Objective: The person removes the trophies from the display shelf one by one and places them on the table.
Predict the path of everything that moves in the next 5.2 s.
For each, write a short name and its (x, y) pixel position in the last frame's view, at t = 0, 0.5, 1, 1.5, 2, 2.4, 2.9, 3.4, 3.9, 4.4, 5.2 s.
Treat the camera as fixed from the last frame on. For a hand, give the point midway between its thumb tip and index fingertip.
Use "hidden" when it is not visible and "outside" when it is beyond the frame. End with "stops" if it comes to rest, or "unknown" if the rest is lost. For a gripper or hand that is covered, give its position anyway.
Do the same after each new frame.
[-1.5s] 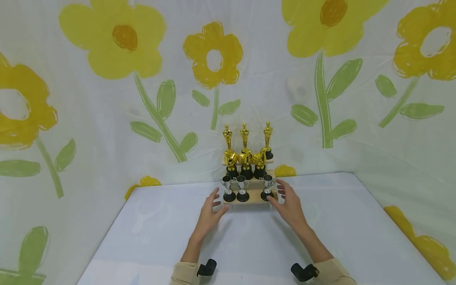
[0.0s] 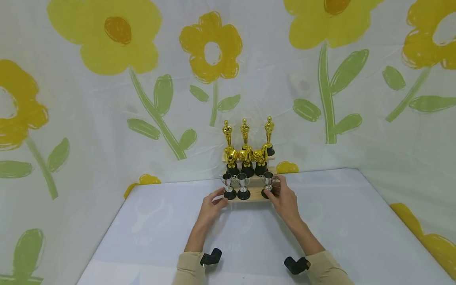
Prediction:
small silver cup trophy: (268, 184) (268, 185) (268, 186) (270, 188) (273, 194) (274, 199) (275, 206) (274, 207) stops
right hand: (268, 185) (268, 185) (268, 185) (271, 187) (273, 193) (275, 198) (275, 204) (275, 205) stops

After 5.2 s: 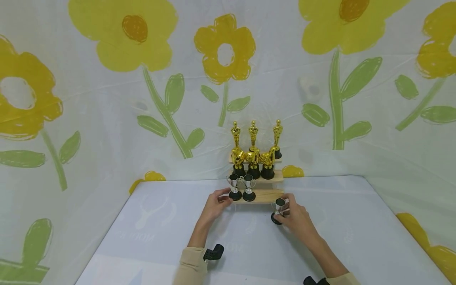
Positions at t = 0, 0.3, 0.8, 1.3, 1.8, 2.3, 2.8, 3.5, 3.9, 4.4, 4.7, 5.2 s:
right hand: (277, 209) (277, 206) (275, 201) (268, 195) (259, 188) (252, 186) stops

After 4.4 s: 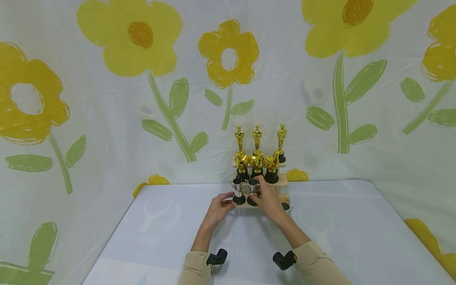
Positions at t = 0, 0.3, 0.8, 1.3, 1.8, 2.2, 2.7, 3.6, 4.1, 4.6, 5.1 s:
small silver cup trophy: (253, 192) (254, 192) (256, 192) (256, 197) (256, 204) (256, 209) (257, 215) stops
right hand: (250, 189) (251, 189) (253, 188) (254, 193) (254, 200) (255, 205) (255, 212) (258, 213) (255, 215) stops

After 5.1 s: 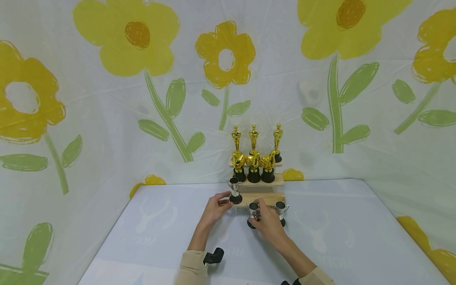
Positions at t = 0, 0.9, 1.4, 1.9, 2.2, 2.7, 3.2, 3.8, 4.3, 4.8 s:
right hand: (250, 214) (250, 208) (248, 199) (243, 193) (239, 190) (234, 189) stops

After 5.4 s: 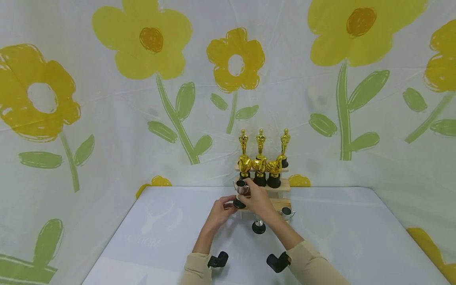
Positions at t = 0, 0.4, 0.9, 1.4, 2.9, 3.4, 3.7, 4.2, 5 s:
small silver cup trophy: (240, 194) (239, 200) (238, 211) (235, 220) (237, 224) (238, 221) stops
right hand: (238, 192) (237, 197) (236, 208) (233, 218) (235, 222) (236, 219) (236, 218) (236, 217) (236, 211)

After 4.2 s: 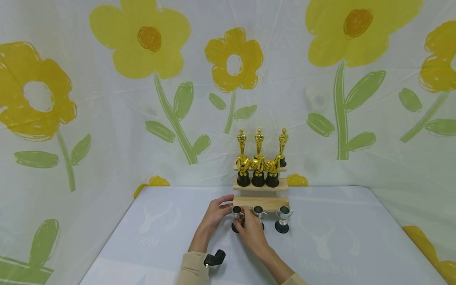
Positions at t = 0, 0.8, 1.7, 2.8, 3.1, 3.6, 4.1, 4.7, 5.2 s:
right hand: (235, 217) (234, 210) (250, 193) (279, 178) (276, 177) (274, 174) stops

